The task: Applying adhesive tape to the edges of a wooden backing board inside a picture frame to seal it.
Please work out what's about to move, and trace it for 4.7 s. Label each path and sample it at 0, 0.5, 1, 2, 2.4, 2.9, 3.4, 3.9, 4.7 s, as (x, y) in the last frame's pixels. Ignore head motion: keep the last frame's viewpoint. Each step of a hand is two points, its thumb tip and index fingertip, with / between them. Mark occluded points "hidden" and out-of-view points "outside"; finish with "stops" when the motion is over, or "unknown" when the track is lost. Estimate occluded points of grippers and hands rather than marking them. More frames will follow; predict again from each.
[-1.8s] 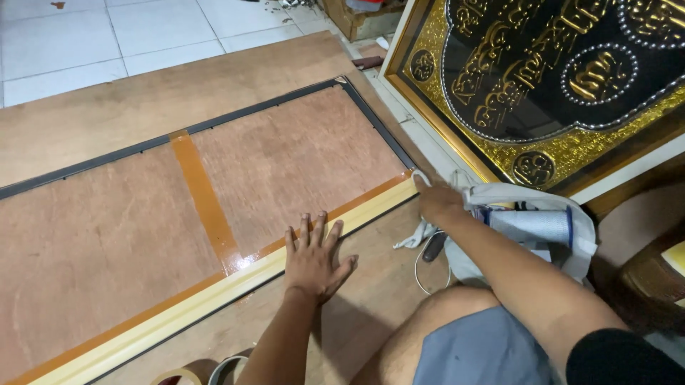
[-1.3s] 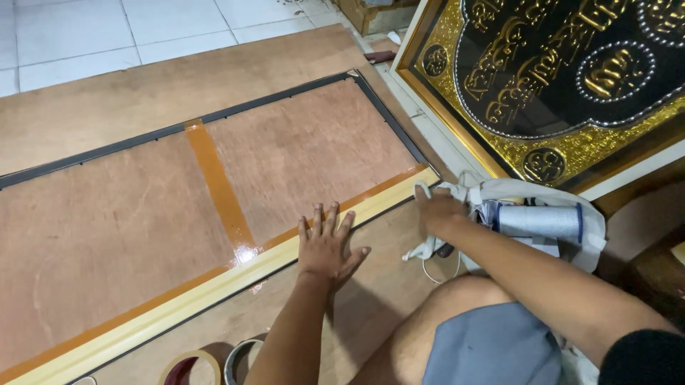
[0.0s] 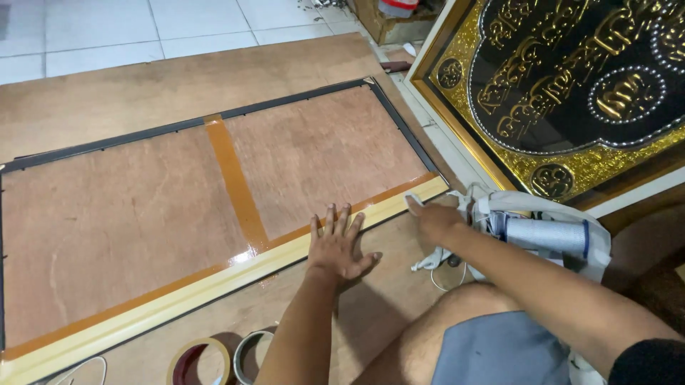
white cloth rag: (439, 248) (378, 229) (387, 218) (316, 219) (339, 210) (163, 276) (141, 283) (158, 274) (395, 290)
left hand: (376, 257)/(360, 216) (222, 333)/(231, 268) outside outside outside outside outside outside (239, 333)/(228, 314)
right hand: (419, 216)/(410, 199) (327, 254)/(316, 238) (350, 255)/(321, 233) (320, 268)/(299, 263) (295, 276)/(274, 274) outside outside (116, 348)/(83, 348) (376, 267)/(381, 269)

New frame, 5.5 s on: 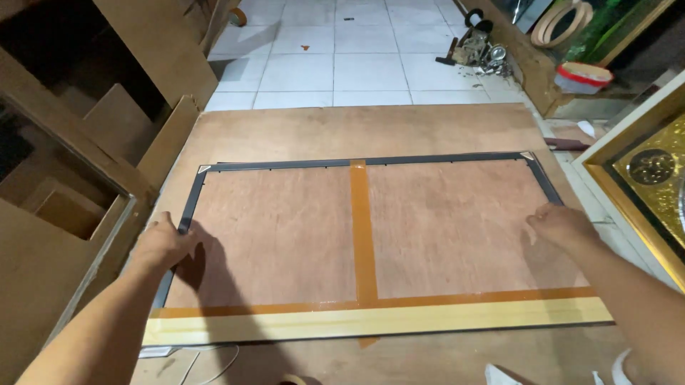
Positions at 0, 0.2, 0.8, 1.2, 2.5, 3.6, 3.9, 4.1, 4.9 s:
black picture frame with plywood backing: (363, 241) (367, 237) (367, 236) (367, 238) (370, 271) (323, 230) hidden hidden (564, 106)
left hand: (193, 235)/(169, 228) (197, 216)/(172, 220) (199, 195)/(180, 206) (195, 190)/(183, 209) outside outside unknown
right hand: (531, 219)/(541, 219) (533, 200)/(550, 193) (534, 193)/(565, 189) (545, 183)/(569, 202) (529, 90)/outside (431, 17)/outside unknown

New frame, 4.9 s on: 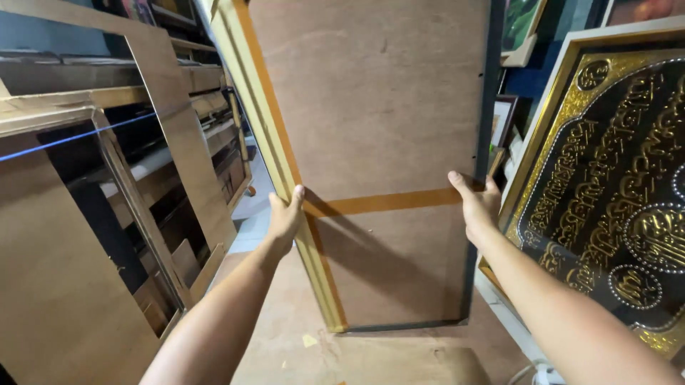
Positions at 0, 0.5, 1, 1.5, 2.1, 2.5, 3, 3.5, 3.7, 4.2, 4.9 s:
black picture frame with plywood backing: (380, 202) (358, 179) (355, 191) (360, 199) (367, 210) (357, 243) (359, 269) (362, 292) (361, 292) (364, 301) (355, 306)
left hand: (300, 185)/(289, 195) (300, 125)/(275, 131) (318, 131)/(297, 126) (328, 135)/(303, 133) (271, 214)/(246, 211) (271, 218)/(252, 210) (286, 239)/(270, 224) (191, 310)/(203, 317) (211, 311)/(211, 319) (227, 314)/(214, 323) (256, 315)/(229, 310)
right hand: (450, 172)/(481, 175) (432, 175)/(446, 183) (414, 217)/(416, 232) (478, 112)/(549, 70) (499, 112)/(529, 98) (486, 203)/(505, 203) (484, 254)/(492, 255) (487, 279)/(494, 281) (483, 276)/(487, 277) (475, 271)/(485, 281) (432, 302)/(436, 285)

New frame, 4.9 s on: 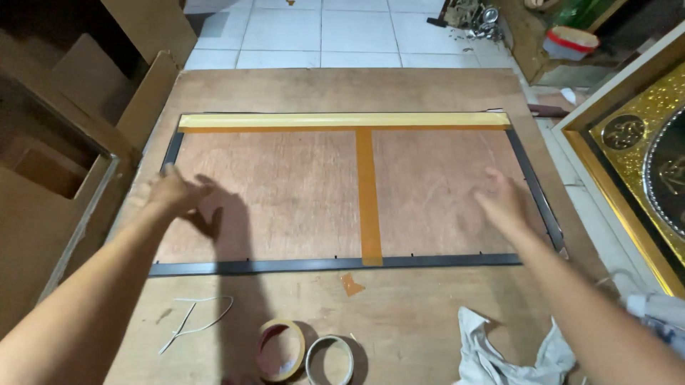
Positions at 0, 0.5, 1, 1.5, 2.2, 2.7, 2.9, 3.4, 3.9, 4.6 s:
yellow tape roll with red core: (280, 349) (280, 349) (292, 334) (306, 311) (301, 308) (299, 266) (293, 255) (326, 246) (361, 300) (336, 342)
brown tape roll with white core: (330, 361) (330, 361) (328, 357) (333, 348) (338, 327) (370, 291) (363, 315) (391, 264) (398, 255) (388, 262)
left hand: (217, 186)/(177, 174) (302, 354)/(291, 333) (294, 343)/(299, 324) (309, 308)/(340, 289) (315, 347)/(322, 296) (317, 276)/(310, 248) (298, 271)/(298, 236) (337, 280)/(313, 238) (357, 335)/(360, 256) (375, 284)/(375, 238)
right hand: (478, 193)/(489, 169) (387, 301)/(382, 274) outside/(324, 309) (363, 287)/(369, 243) (341, 359)/(340, 289) (364, 321)/(378, 269) (371, 342)/(366, 290) (405, 271)/(389, 249) (419, 254)/(377, 241) (418, 262)/(388, 238)

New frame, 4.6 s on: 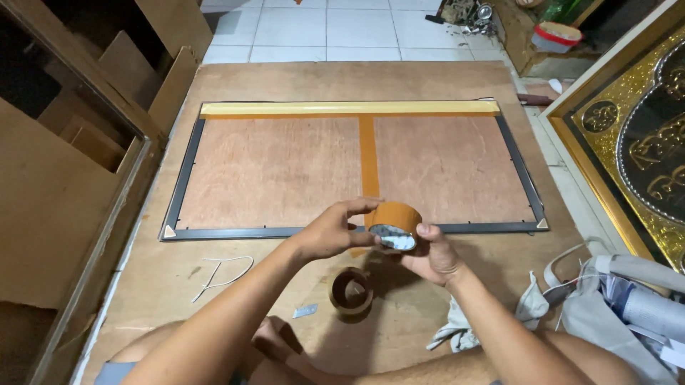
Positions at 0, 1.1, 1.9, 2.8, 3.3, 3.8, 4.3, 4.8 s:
brown tape roll with white core: (394, 226) (389, 216) (371, 210) (365, 216) (356, 220) (357, 221) (351, 217) (365, 224)
left hand: (383, 241)/(383, 205) (378, 241)/(381, 230) (377, 236)/(375, 221) (376, 238)/(368, 233) (370, 240)/(365, 232) (367, 242)/(365, 230) (364, 234)/(359, 226) (365, 242)/(370, 236)
right hand: (420, 226)/(392, 209) (410, 195)/(380, 209) (383, 232)/(393, 219) (378, 240)/(398, 241) (376, 239)/(380, 208) (385, 229)/(389, 203) (383, 230)/(384, 219) (380, 227)/(385, 207)

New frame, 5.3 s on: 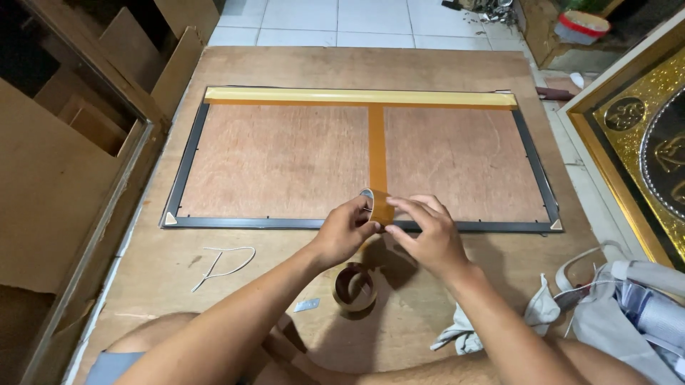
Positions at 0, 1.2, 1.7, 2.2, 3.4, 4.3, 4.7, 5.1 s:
brown tape roll with white core: (376, 207) (377, 214) (376, 216) (375, 219) (366, 217) (316, 188) (327, 195) (329, 197)
left hand: (380, 228)/(377, 219) (380, 236)/(383, 227) (377, 227)/(378, 222) (374, 229)/(375, 226) (373, 242)/(363, 211) (325, 196)/(313, 175) (334, 205)/(329, 187) (338, 209)/(331, 191)
right hand: (392, 229)/(389, 201) (393, 220)/(398, 191) (398, 217)/(408, 217) (385, 236)/(385, 213) (414, 203)/(410, 208) (579, 202)/(577, 208) (566, 214)/(567, 225) (559, 213)/(561, 222)

